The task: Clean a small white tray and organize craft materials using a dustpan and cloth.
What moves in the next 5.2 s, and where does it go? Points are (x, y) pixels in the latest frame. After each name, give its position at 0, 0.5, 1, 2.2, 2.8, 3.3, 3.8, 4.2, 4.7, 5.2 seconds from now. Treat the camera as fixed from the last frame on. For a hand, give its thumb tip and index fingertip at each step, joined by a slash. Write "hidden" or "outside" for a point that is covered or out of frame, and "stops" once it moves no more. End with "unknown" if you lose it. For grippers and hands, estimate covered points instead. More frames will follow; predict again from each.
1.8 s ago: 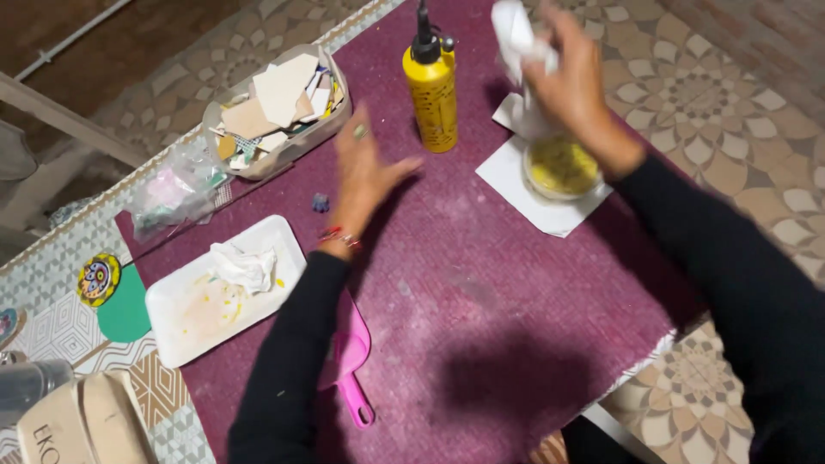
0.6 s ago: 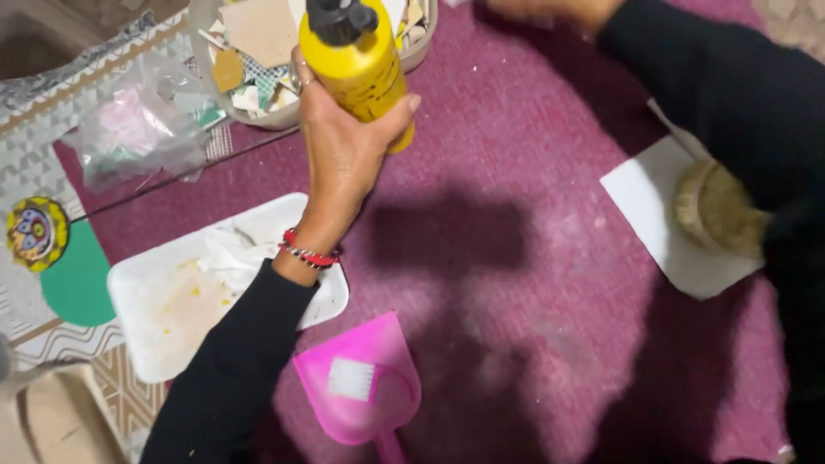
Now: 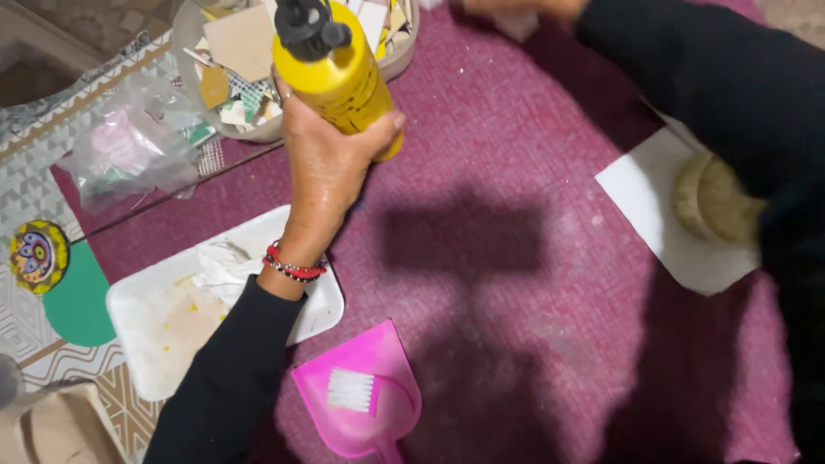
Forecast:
yellow bottle with black cap: (338, 75) (349, 48) (492, 9) hidden hidden hidden hidden hidden hidden hidden
pink dustpan: (361, 394) (361, 394) (361, 394) (387, 374) (370, 376) (371, 381) (368, 382) (384, 385) (385, 374) (379, 348)
small pink brush with white bristles: (365, 393) (365, 393) (365, 393) (384, 378) (366, 396) (355, 387) (375, 368) (373, 259) (384, 336) (547, 165)
creased white paper tissue: (516, 23) (532, 24) (550, 24) hidden (493, 208) stops
left hand: (399, 114)/(318, 67) (420, 95)/(331, 39) outside (407, 451)/(378, 428) (377, 445)/(370, 426) (374, 446)/(370, 432) (371, 451)/(372, 427) outside/(366, 444) (368, 455)/(372, 426) (351, 438)/(355, 413)

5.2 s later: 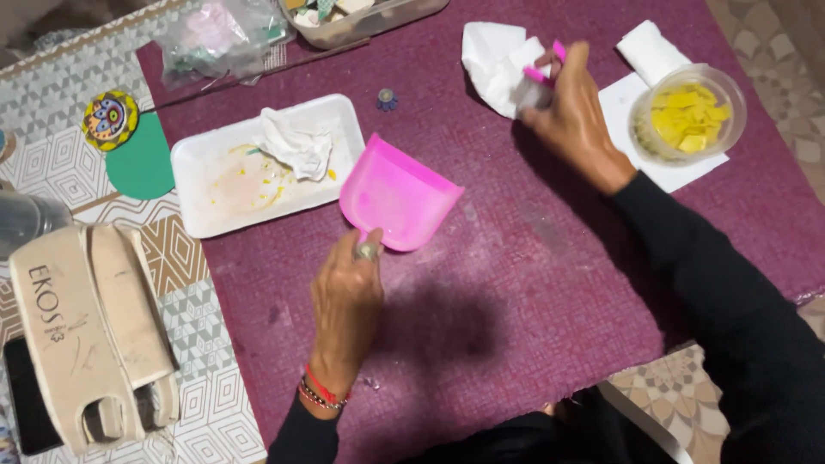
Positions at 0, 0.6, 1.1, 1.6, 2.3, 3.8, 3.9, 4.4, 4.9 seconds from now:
pink dustpan: (397, 197) (361, 121) (501, 153) (507, 158) (486, 165) (447, 180) (449, 185) (442, 185) (441, 184)
small pink brush with white bristles: (540, 75) (511, 86) (607, 114) (566, 121) (537, 52) (438, 48) (431, 28) (477, 47) (452, 69)
creased white paper tissue: (500, 67) (472, 101) (471, 283) stops
left hand: (371, 246)/(375, 231) (350, 179)/(348, 161) (468, 181)/(457, 188) (478, 191)/(476, 196) (464, 200)/(460, 203) (433, 227)/(433, 229) (433, 229)/(434, 230) (422, 229)/(424, 230) (412, 236)/(422, 234)
right hand: (523, 102)/(549, 65) (511, 123)/(521, 96) (598, 138)/(607, 139) (570, 126)/(576, 128) (535, 63)/(541, 65) (452, 73)/(466, 70) (439, 44)/(442, 40) (480, 64)/(488, 66) (467, 82)/(461, 77)

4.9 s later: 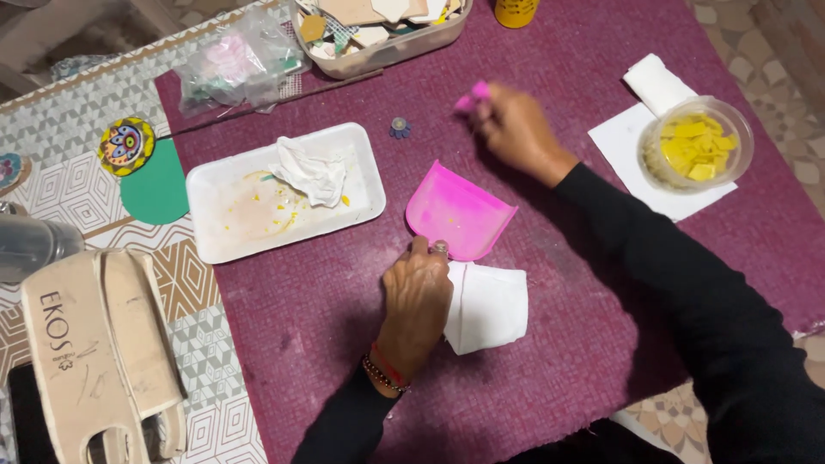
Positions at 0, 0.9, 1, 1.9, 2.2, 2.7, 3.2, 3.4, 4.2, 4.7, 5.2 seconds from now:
pink dustpan: (458, 214) (490, 237) (486, 239) (524, 256) (540, 275) (540, 275) (274, 214) (183, 201) (213, 154) (450, 179) (471, 170)
small pink brush with white bristles: (468, 103) (539, 173) (514, 221) (584, 234) (696, 244) (591, 246) (523, 199) (468, 192) (498, 177) (535, 134) (465, 161)
left hand: (429, 266)/(438, 263) (463, 261)/(459, 265) (465, 263)/(458, 266) (493, 278)/(484, 284) (503, 288)/(492, 298) (503, 290)/(489, 302) (246, 274)/(252, 258) (137, 260)/(138, 263) (170, 207)/(176, 210) (436, 231)/(437, 224) (491, 232)/(460, 202)
right hand: (482, 116)/(476, 110) (550, 188)/(554, 187) (537, 209)/(542, 210) (604, 252)/(608, 259) (690, 259)/(688, 258) (606, 259)/(607, 259) (530, 216)/(536, 222) (477, 212)/(481, 220) (513, 206)/(511, 205) (549, 156)/(560, 154) (487, 200)/(468, 187)

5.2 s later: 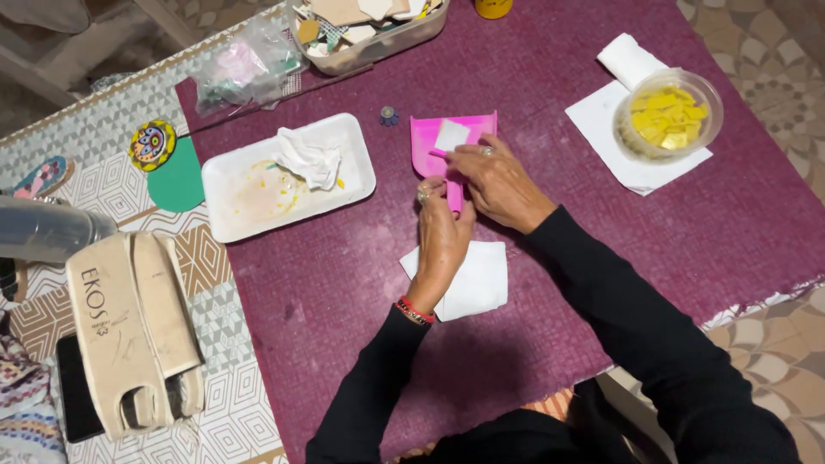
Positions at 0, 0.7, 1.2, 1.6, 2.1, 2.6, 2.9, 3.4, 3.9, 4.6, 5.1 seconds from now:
pink dustpan: (451, 150) (455, 137) (417, 102) stops
small pink brush with white bristles: (449, 143) (455, 138) (427, 102) stops
small dark blue flower ornament: (388, 116) (406, 134) (421, 149) (466, 181) (446, 171) (434, 181) (427, 187) (416, 195) stops
round clear tub of yellow pieces: (668, 116) (668, 116) (668, 116) (659, 119) (538, 72) (494, 58) stops
narrow folded white paper towel: (629, 61) (629, 61) (629, 61) (629, 61) (629, 61) (635, 58) (707, 57) (568, 163) (508, 161) (505, 146) (505, 146)
flat white paper napkin: (619, 140) (619, 140) (619, 140) (619, 140) (619, 140) (619, 140) (619, 140) (538, 152) (427, 188) (547, 162) (548, 137)
left hand: (470, 205)/(440, 178) (388, 103)/(394, 105) (412, 137)/(416, 126) (465, 162)/(468, 165) (442, 159)/(448, 152) (425, 188)/(425, 181) (436, 181)/(416, 174) (507, 206)/(470, 173) (423, 175)/(421, 168) (526, 192)/(522, 158) (453, 124)/(412, 125)
right hand: (467, 176)/(447, 164) (475, 187)/(477, 150) (419, 163)/(430, 122) (713, 108)/(726, 106) (571, 76)/(572, 63) (614, 77)/(643, 46) (672, 83)/(706, 69) (544, 184)/(556, 162) (491, 183)/(521, 134) (540, 155)/(537, 132) (533, 130)/(535, 117)

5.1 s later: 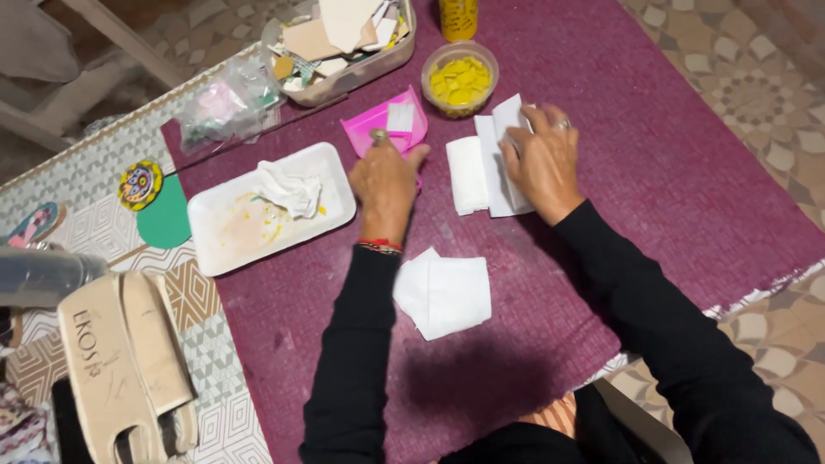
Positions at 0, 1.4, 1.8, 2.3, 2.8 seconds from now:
pink dustpan: (387, 125) (364, 135) (540, 161) (572, 182) (575, 174)
small pink brush with white bristles: (400, 125) hidden (604, 21) (608, 53) (585, 48)
flat white paper napkin: (505, 157) (572, 116) stops
left hand: (423, 148)/(384, 151) (394, 169)/(368, 168) (521, 212)/(509, 177) (565, 216)/(549, 195) (560, 212)/(547, 200)
right hand: (501, 147)/(502, 135) (365, 128)/(369, 131) (605, 9)/(613, 10) (610, 57)/(627, 47) (587, 60)/(601, 52)

